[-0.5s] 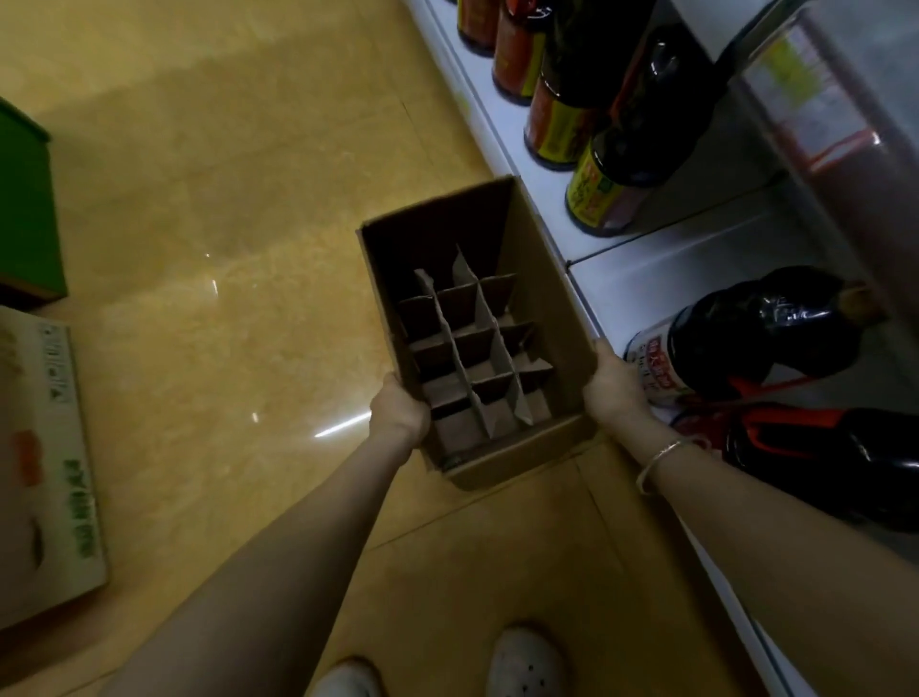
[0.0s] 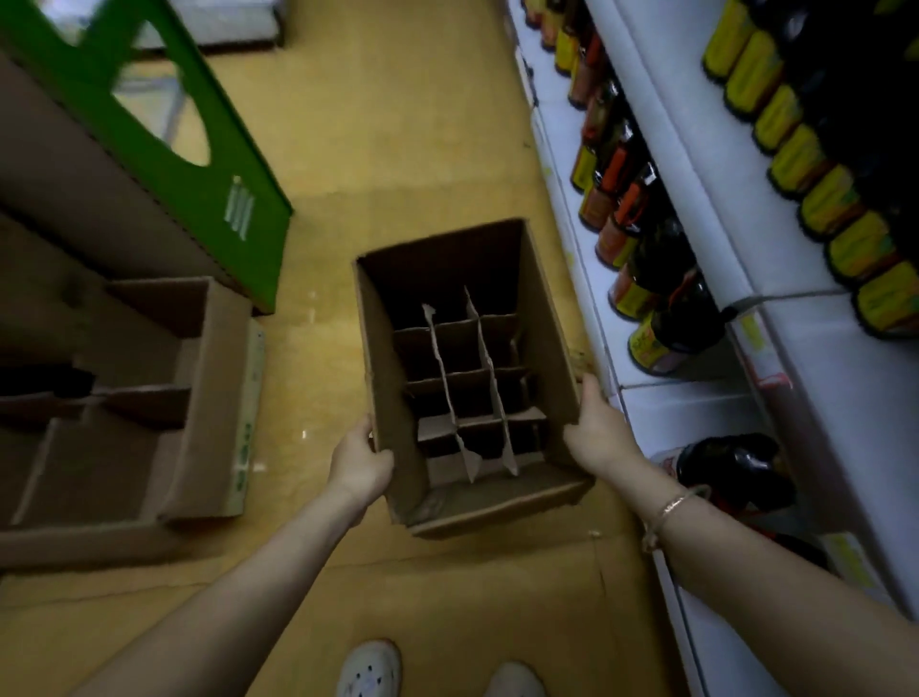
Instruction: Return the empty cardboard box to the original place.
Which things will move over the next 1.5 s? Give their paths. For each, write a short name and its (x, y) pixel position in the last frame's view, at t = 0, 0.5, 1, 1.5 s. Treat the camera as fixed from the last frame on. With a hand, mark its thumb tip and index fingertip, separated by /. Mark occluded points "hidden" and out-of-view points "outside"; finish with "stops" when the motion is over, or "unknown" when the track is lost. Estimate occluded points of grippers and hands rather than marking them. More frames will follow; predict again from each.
brown cardboard box with grid dividers: (467, 377) (5, 385) outside outside
left hand: (395, 444)/(396, 413) outside outside outside
right hand: (568, 422)/(572, 371) (227, 358)/(208, 296) outside outside

